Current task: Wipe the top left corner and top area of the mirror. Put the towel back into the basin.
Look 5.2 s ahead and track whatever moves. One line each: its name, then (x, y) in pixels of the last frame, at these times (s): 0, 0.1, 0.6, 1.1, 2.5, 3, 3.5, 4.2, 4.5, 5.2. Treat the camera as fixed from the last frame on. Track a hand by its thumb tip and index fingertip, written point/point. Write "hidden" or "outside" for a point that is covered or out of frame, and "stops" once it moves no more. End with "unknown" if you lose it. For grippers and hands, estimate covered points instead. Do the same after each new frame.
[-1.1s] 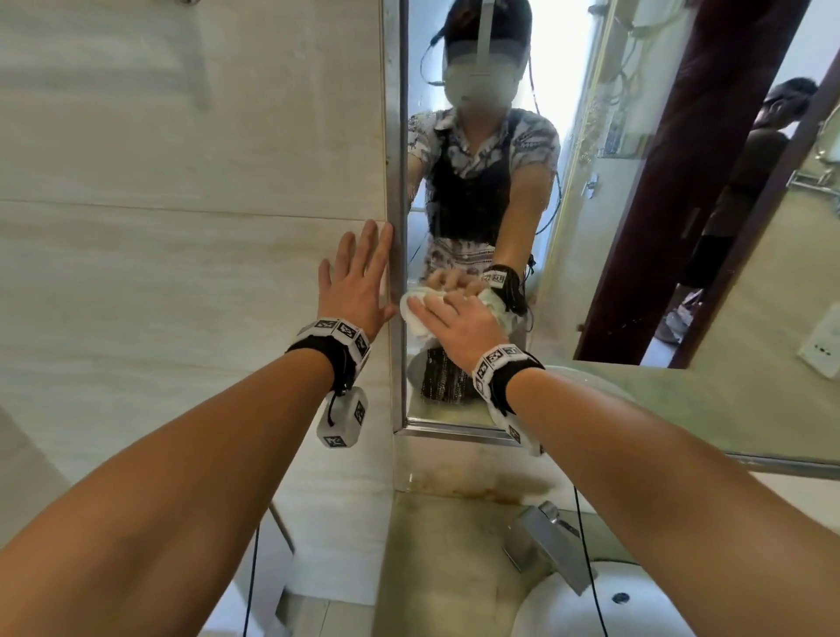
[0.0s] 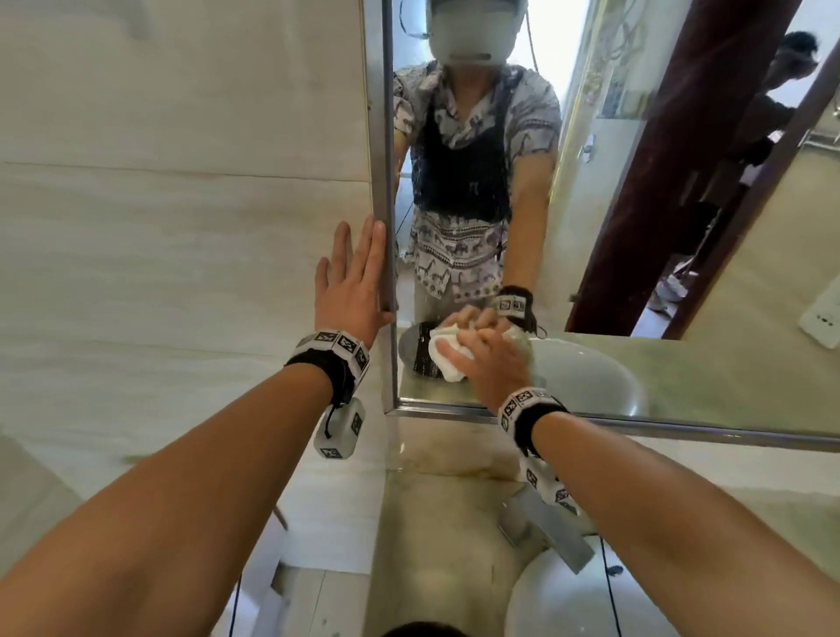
white towel: (462, 353) (460, 371) (491, 232) (425, 326) (463, 398) (433, 316) (427, 391) (447, 387) (478, 364) (500, 572)
left hand: (394, 322)/(373, 228) (393, 322)/(373, 230) (389, 341)/(370, 250) (394, 343)/(371, 252) (390, 380)/(378, 306) (387, 397)/(376, 319) (392, 393)/(377, 319) (373, 398)/(379, 323) (427, 356)/(409, 314) (477, 458)/(473, 496)
right hand: (466, 377)/(445, 343) (470, 398)/(439, 364) (496, 256)/(486, 204) (431, 333)/(407, 307) (467, 413)/(438, 396) (428, 321)/(425, 294) (430, 399)/(404, 380) (455, 400)/(440, 384) (476, 345)/(466, 315) (455, 514)/(448, 485)

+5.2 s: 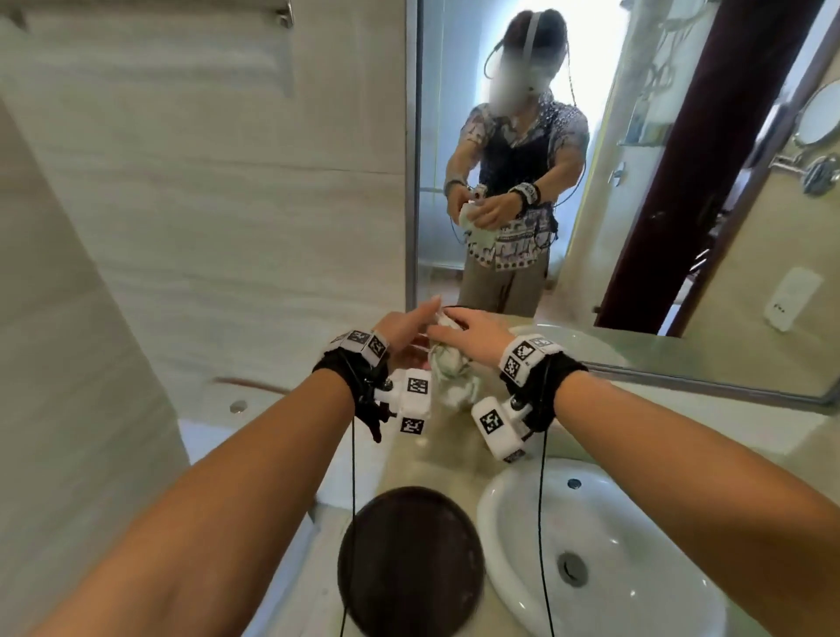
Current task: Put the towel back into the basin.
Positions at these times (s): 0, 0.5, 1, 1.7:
white towel: (451, 368) (414, 475) (397, 522) (411, 567)
left hand: (442, 302)/(442, 334) (395, 439)/(400, 449) (379, 472)/(394, 505) (371, 543)/(359, 549)
right hand: (428, 328)/(429, 324) (412, 447)/(411, 431) (410, 493)/(401, 495) (451, 541)/(465, 532)

